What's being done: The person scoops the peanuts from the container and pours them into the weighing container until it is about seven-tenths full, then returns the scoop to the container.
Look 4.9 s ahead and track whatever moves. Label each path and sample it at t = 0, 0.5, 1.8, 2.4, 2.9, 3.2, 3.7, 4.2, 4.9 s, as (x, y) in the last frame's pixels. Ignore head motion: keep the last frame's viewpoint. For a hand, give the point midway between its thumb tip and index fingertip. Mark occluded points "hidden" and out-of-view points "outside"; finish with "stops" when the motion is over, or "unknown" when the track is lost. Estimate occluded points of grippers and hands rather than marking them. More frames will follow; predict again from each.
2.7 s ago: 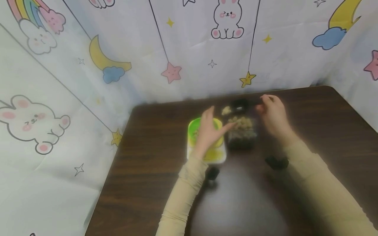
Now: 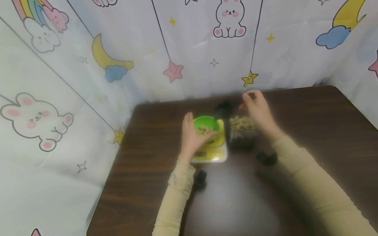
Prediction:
black plastic scoop: (226, 108) (244, 100) (255, 114) (252, 117) (253, 117) (252, 117) (251, 117) (250, 118) (247, 117)
left hand: (205, 121) (222, 116) (243, 118) stops
right hand: (245, 94) (266, 84) (261, 97) (262, 99) (256, 100) (255, 101) (258, 100) (262, 99) (253, 103)

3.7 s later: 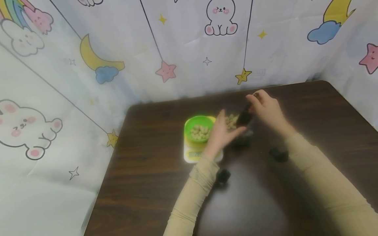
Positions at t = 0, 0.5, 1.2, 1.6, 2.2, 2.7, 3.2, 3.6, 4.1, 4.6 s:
black plastic scoop: (245, 116) (243, 116) (241, 116) (237, 116) (235, 118) (237, 115) stops
right hand: (251, 98) (254, 97) (246, 102) (248, 103) (242, 108) (248, 107) (249, 104) stops

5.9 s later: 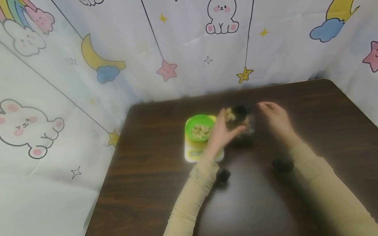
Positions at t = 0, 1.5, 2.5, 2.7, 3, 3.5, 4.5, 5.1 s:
black plastic scoop: (240, 112) (243, 113) (247, 111) (248, 109) (248, 107) (240, 104) (223, 108) (219, 113)
left hand: (236, 117) (236, 117) (237, 116) (236, 117) (234, 115) (223, 112) (199, 121) (200, 127)
right hand: (262, 104) (265, 108) (271, 110) (273, 108) (273, 106) (264, 101) (244, 103) (237, 105)

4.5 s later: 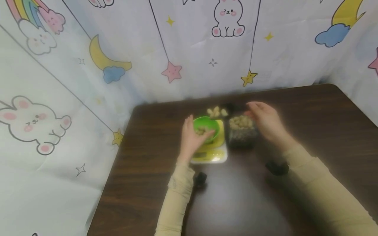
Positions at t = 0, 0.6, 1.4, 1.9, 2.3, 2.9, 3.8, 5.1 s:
black plastic scoop: (227, 109) (223, 114) (220, 117) (220, 117) (226, 108) (250, 102) (253, 114) (250, 115)
left hand: (204, 122) (204, 128) (206, 129) (204, 128) (206, 121) (231, 115) (242, 118) (241, 118)
right hand: (249, 105) (242, 107) (237, 109) (238, 109) (249, 99) (272, 90) (264, 95) (259, 103)

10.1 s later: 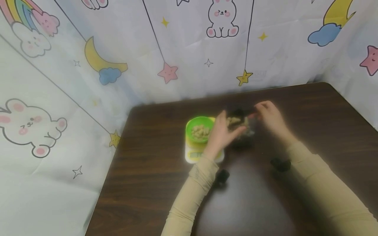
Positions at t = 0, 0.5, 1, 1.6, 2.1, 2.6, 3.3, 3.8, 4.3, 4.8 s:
black plastic scoop: (240, 115) (240, 117) (243, 115) (243, 117) (243, 120) (244, 119) (244, 118) (245, 119) (247, 118) (250, 116)
right hand: (258, 105) (261, 106) (265, 110) (265, 111) (265, 112) (267, 113) (267, 114) (268, 114) (269, 115) (272, 113)

